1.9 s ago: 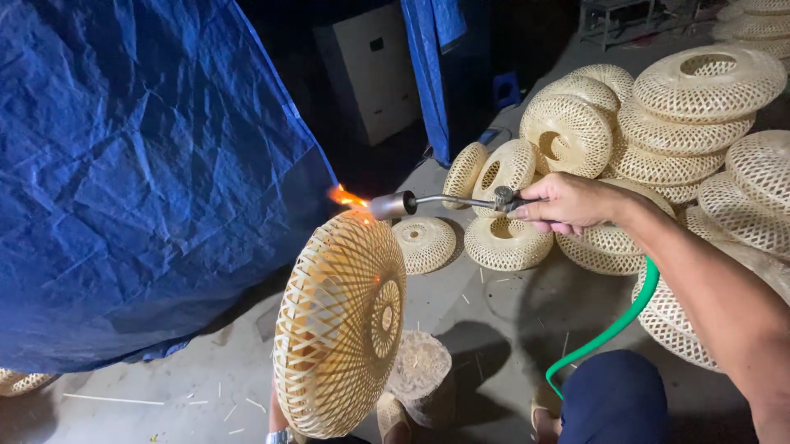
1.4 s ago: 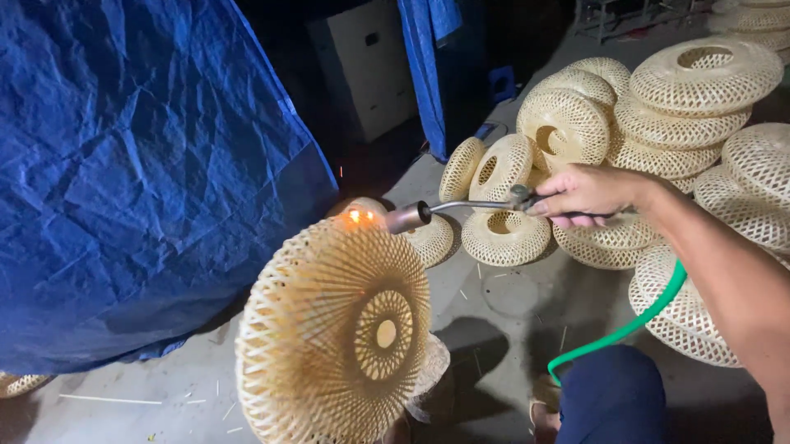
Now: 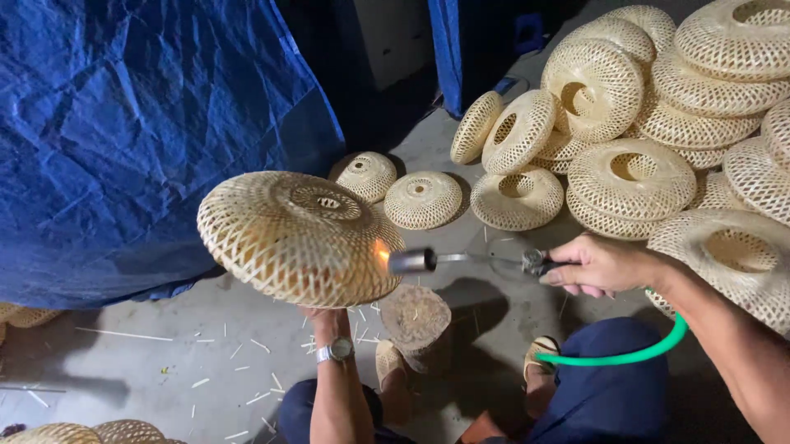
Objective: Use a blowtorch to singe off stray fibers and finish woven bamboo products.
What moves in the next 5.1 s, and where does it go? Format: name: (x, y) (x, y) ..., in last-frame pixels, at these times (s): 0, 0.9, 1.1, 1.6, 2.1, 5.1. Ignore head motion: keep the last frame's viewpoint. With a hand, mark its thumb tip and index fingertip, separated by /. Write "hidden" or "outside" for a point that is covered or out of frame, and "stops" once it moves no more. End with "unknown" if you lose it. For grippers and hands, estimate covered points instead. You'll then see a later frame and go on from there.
blowtorch with green hose: (500, 260) (505, 246) (501, 248) (503, 218) (493, 154) hidden
round woven bamboo lampshade: (300, 238) (353, 244) (344, 244) (346, 261) (311, 257) hidden
left hand: (291, 281)/(300, 254) (287, 245)/(333, 240) (295, 255)/(332, 244) (351, 263)/(343, 279) (355, 304)/(333, 284) unknown
right hand: (550, 282)/(548, 289) (549, 270)/(552, 280) (545, 267)/(558, 280) (551, 239)/(566, 255) (538, 161)/(554, 181) unknown

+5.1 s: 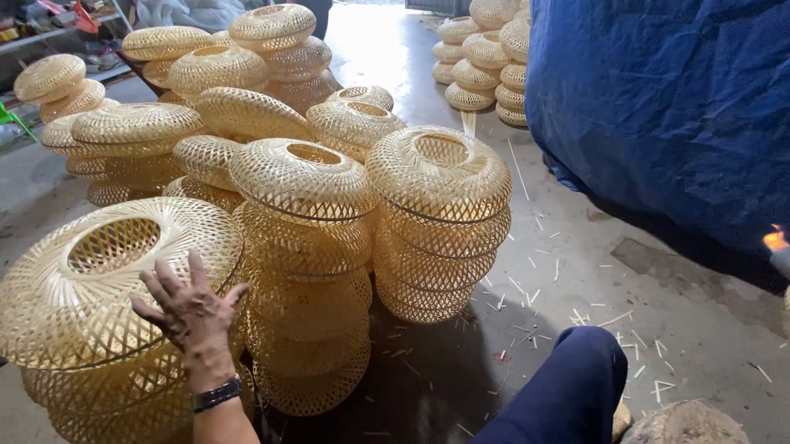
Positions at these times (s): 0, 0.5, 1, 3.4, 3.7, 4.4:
round woven bamboo lampshade: hidden hidden hidden outside outside (739, 438)
left hand: (242, 284)/(184, 249) (221, 291)/(185, 247) (510, 329)/(503, 297) unknown

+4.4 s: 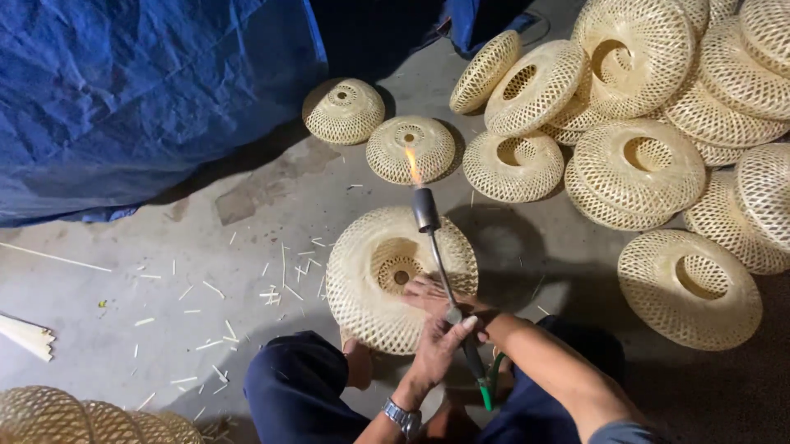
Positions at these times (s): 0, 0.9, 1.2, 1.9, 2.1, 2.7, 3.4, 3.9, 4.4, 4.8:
blowtorch with green hose: (446, 286) (472, 267) (446, 272) (442, 286) (436, 285) (417, 276) (421, 269) (421, 272) (414, 277) (413, 277)
left hand: (472, 322)/(478, 319) (434, 315)/(422, 277) (416, 318)/(405, 278) (412, 319)/(402, 286) (412, 325)/(403, 284) (409, 333)/(400, 284) (417, 316)/(402, 275) (408, 329)/(399, 281) (408, 339)/(395, 288) (413, 326)/(394, 288)
right hand: (425, 311)/(401, 296) (488, 294)/(503, 286) (462, 291)/(471, 288) (455, 314)/(466, 317) (444, 314)/(453, 317) (419, 299)/(422, 299) (424, 294)/(433, 298) (428, 298)/(431, 293) stops

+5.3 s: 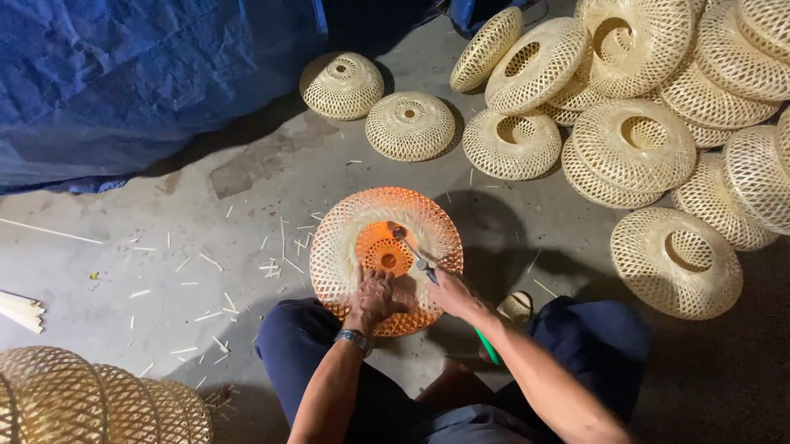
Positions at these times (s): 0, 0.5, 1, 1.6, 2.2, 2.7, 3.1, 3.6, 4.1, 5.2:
blowtorch with green hose: (417, 258) (426, 267) (430, 267) (434, 268) (433, 262) (435, 278) (418, 260) (421, 263) (416, 267) (420, 275)
round woven bamboo lampshade: (386, 260) (404, 267) (402, 268) (383, 247) (383, 232) (387, 231) (404, 265) (404, 270) (408, 272) (407, 277)
left hand: (412, 310)/(392, 271) (407, 312)/(400, 271) (414, 321)/(401, 283) (405, 301)/(397, 280) (399, 293)/(395, 278) (403, 301)/(396, 276) (433, 315)/(413, 285) (431, 306)/(415, 268) (422, 330)/(415, 284) (417, 335)/(408, 282)
right hand: (430, 284)/(436, 281) (440, 295)/(442, 288) (438, 292)/(443, 292) (444, 295)/(454, 295) (443, 292)/(456, 296) (448, 301)/(462, 305) (426, 285)/(434, 286) (431, 290)/(438, 280) (436, 293)/(439, 281) (445, 297)/(442, 292)

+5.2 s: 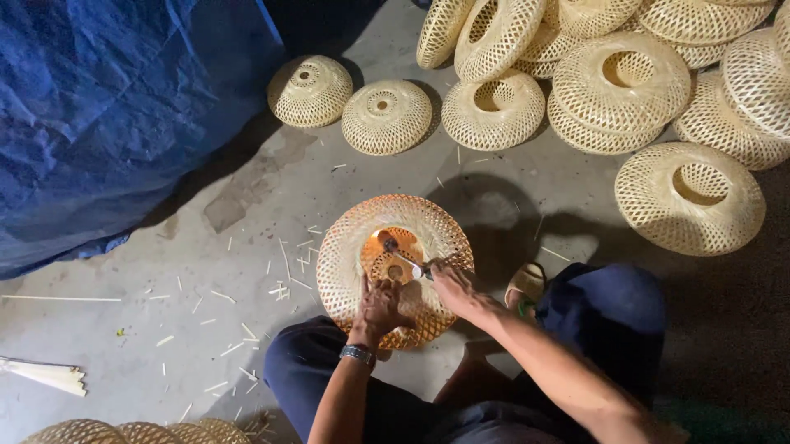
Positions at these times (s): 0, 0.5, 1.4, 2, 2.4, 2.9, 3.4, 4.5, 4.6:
blowtorch with green hose: (411, 263) (407, 257) (400, 243) (405, 228) (405, 242) (408, 247) (402, 231) (443, 234) (449, 225)
round woven bamboo lampshade: (395, 270) (386, 265) (334, 238) (343, 217) (355, 211) (367, 213) (363, 213) (305, 229) (301, 227)
left hand: (418, 325)/(398, 275) (420, 317)/(393, 263) (390, 289)/(381, 277) (375, 284)/(371, 282) (370, 284)/(366, 278) (374, 286)/(373, 274) (372, 288)/(372, 273) (346, 277)/(342, 267) (344, 278)/(338, 268)
right hand: (441, 279)/(437, 274) (436, 275)/(436, 264) (431, 265)/(421, 243) (428, 240)/(421, 227) (426, 252)/(451, 250) (433, 262)/(453, 262) (428, 258)/(439, 255) (474, 274)/(481, 264) (484, 263)/(498, 261)

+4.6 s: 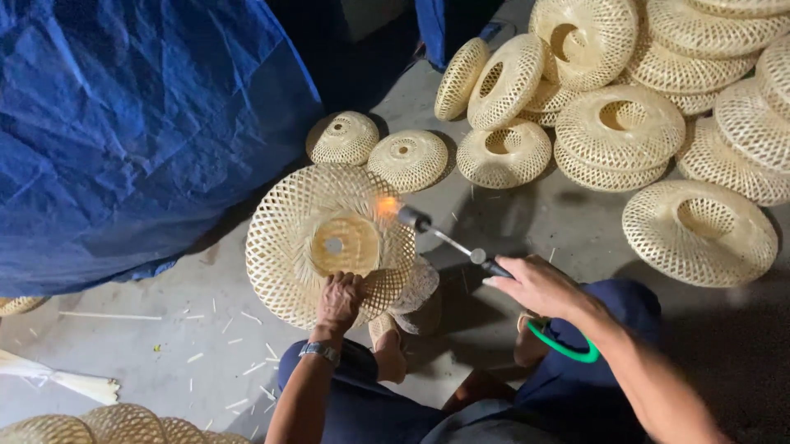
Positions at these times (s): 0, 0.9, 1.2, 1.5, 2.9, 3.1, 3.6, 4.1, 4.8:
blowtorch with green hose: (460, 248) (466, 238) (471, 240) (469, 245) (434, 225) (424, 205) (406, 124) (409, 114) (435, 149)
round woven bamboo lampshade: (331, 245) (389, 281) (385, 281) (364, 265) (272, 197) (253, 191) (240, 201) (249, 198) (261, 198)
left hand: (364, 295)/(359, 285) (425, 297)/(402, 282) (419, 302)/(405, 283) (382, 280)/(367, 261) (238, 212)/(249, 192) (223, 209)/(229, 182) (227, 205)/(248, 202) (237, 210)/(258, 208) (230, 220)/(243, 198)
right hand: (490, 283)/(503, 283) (490, 256)/(504, 256) (493, 253)/(513, 254) (500, 269)/(518, 268) (474, 254)/(482, 247) (461, 236)/(477, 224) (452, 160)/(491, 129) (457, 148)/(485, 112) (480, 164)/(515, 144)

